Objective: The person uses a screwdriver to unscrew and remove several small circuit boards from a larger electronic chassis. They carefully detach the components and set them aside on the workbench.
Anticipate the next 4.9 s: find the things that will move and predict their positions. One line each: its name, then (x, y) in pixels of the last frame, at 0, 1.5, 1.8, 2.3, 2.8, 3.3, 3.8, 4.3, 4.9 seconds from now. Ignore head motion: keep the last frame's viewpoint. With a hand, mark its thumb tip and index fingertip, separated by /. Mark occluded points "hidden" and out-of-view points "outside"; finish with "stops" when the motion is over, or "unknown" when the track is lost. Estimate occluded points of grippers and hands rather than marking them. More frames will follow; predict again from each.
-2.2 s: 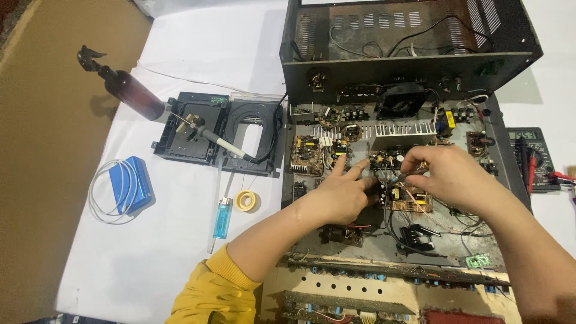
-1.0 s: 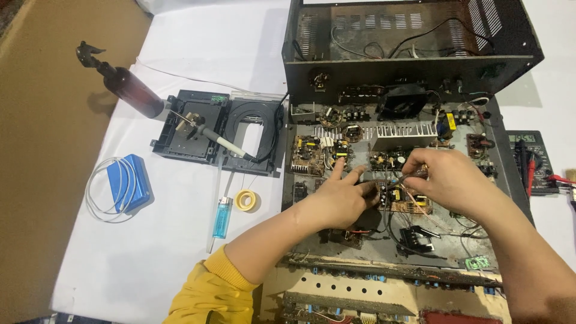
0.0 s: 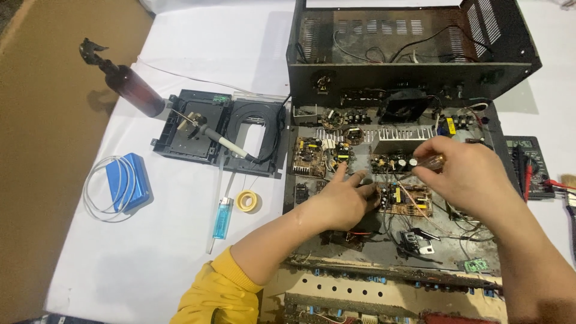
clear-handled screwdriver with brass cap: (421, 167) (408, 177) (409, 166) (408, 169) (405, 169) (409, 163) (406, 166) (430, 162) (427, 161)
left hand: (353, 213)/(377, 203) (359, 212)/(364, 210) (360, 216)/(364, 211) (358, 214)/(366, 210) (360, 212)/(369, 207) (359, 213)/(362, 210) (357, 214)/(360, 210) (358, 214)/(359, 215) (362, 225)/(362, 211)
right hand: (417, 171)/(419, 159) (409, 184)/(400, 173) (395, 173)/(407, 167) (399, 174)/(398, 166) (397, 177)/(395, 156) (400, 169)/(399, 153) (399, 173)/(399, 164) (420, 160)/(424, 157) (423, 166)/(419, 159)

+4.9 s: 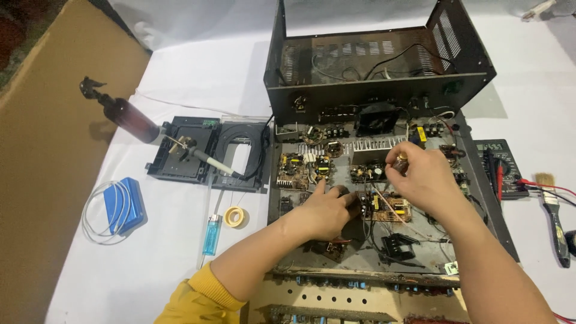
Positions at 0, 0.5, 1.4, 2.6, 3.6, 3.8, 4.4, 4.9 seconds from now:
clear-handled screwdriver with brass cap: (396, 167) (386, 170) (386, 175) (397, 164) (393, 172) (406, 168) (402, 186) (400, 185)
right hand: (392, 173)/(389, 166) (382, 179)/(379, 170) (382, 180)/(382, 174) (389, 165)/(390, 158) (388, 177)/(382, 177) (397, 178)/(396, 171) (397, 191)/(398, 191) (392, 191)/(396, 187)

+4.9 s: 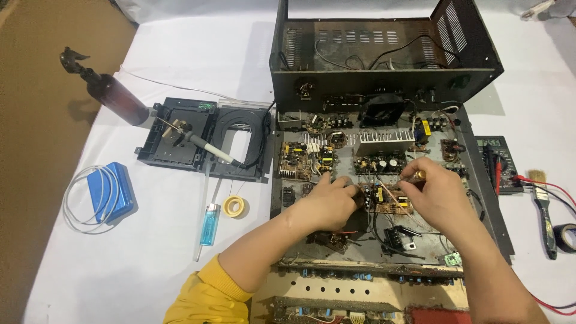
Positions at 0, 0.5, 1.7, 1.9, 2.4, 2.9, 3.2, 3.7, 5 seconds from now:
clear-handled screwdriver with brass cap: (408, 179) (402, 173) (431, 181) (427, 183) (416, 186) (416, 182) (426, 194) (418, 196) (414, 192)
left hand: (341, 217)/(344, 215) (343, 222)/(347, 208) (349, 219)/(345, 215) (348, 218)/(344, 219) (348, 224)/(348, 216) (351, 227)/(359, 211) (347, 227)/(354, 218) (349, 231)/(359, 217) (352, 229)/(362, 213)
right hand: (400, 185)/(403, 181) (399, 182)/(405, 175) (428, 190)/(422, 183) (426, 190)/(420, 186) (411, 193)/(412, 187) (409, 192)/(409, 179) (428, 204)/(420, 194) (419, 207)/(415, 191) (412, 199)/(416, 190)

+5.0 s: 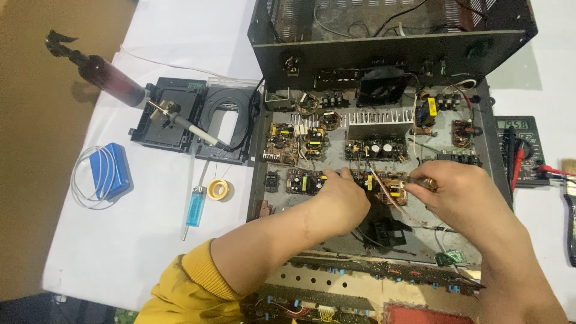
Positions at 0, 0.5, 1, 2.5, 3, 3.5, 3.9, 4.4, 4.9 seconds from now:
clear-handled screwdriver with brass cap: (413, 181) (421, 179) (424, 180) (481, 184) (438, 192) (419, 189) stops
left hand: (341, 218)/(356, 201) (338, 217)/(352, 206) (337, 217)/(339, 217) (343, 197)/(350, 199) (347, 190)/(349, 201) (337, 212)/(353, 201) stops
right hand: (410, 189)/(416, 179) (419, 189)/(420, 176) (420, 187)/(419, 176) (480, 192)/(481, 171) (436, 204)/(430, 188) (420, 199)/(412, 184) (416, 198)/(409, 186) (407, 200)/(405, 188) (415, 199)/(412, 191)

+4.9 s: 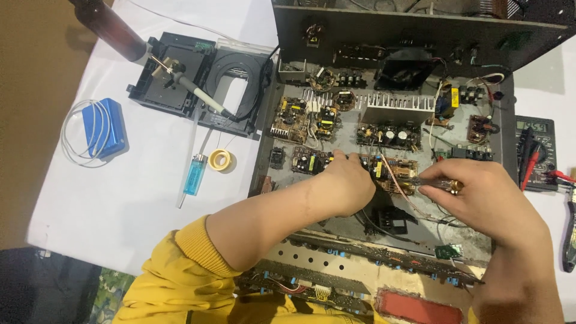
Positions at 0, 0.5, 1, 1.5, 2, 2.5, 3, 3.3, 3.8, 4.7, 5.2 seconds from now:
clear-handled screwdriver with brass cap: (427, 182) (423, 179) (425, 181) (435, 181) (430, 190) (432, 188) (429, 190) (427, 190) (434, 191) (441, 189) (432, 168)
right hand: (425, 190)/(423, 182) (420, 187)/(420, 177) (420, 192)/(423, 182) (430, 189)/(434, 181) (427, 200)/(426, 188) (425, 198)/(428, 190) (422, 201)/(427, 190) (423, 198)/(424, 189) (428, 201)/(430, 190) (435, 197)/(439, 185) (431, 176)/(435, 166)

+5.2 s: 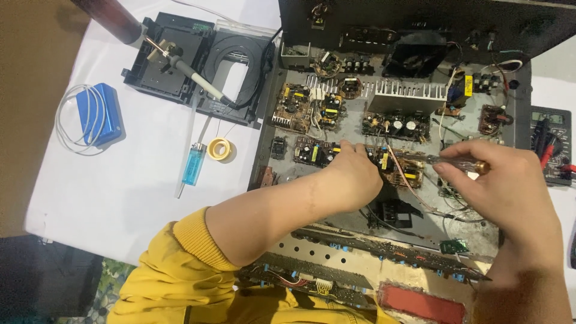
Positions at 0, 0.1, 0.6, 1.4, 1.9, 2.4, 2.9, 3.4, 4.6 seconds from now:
clear-handled screwdriver with brass cap: (441, 160) (436, 161) (432, 160) (440, 161) (436, 161) (457, 173) (440, 166) (468, 169) (446, 104)
left hand: (350, 188)/(367, 178) (350, 187)/(367, 180) (354, 188)/(365, 180) (350, 189)/(363, 178) (344, 186)/(349, 183) (343, 190)/(344, 182) (342, 187)/(343, 181) (348, 181)/(342, 184) (370, 97)/(392, 90)
right hand: (440, 168)/(445, 158) (436, 168)/(440, 158) (423, 162)/(443, 157) (437, 164)/(442, 157) (428, 162)/(438, 160) (453, 176)/(455, 172) (430, 171)/(445, 164) (465, 181)/(465, 163) (429, 113)/(435, 107)

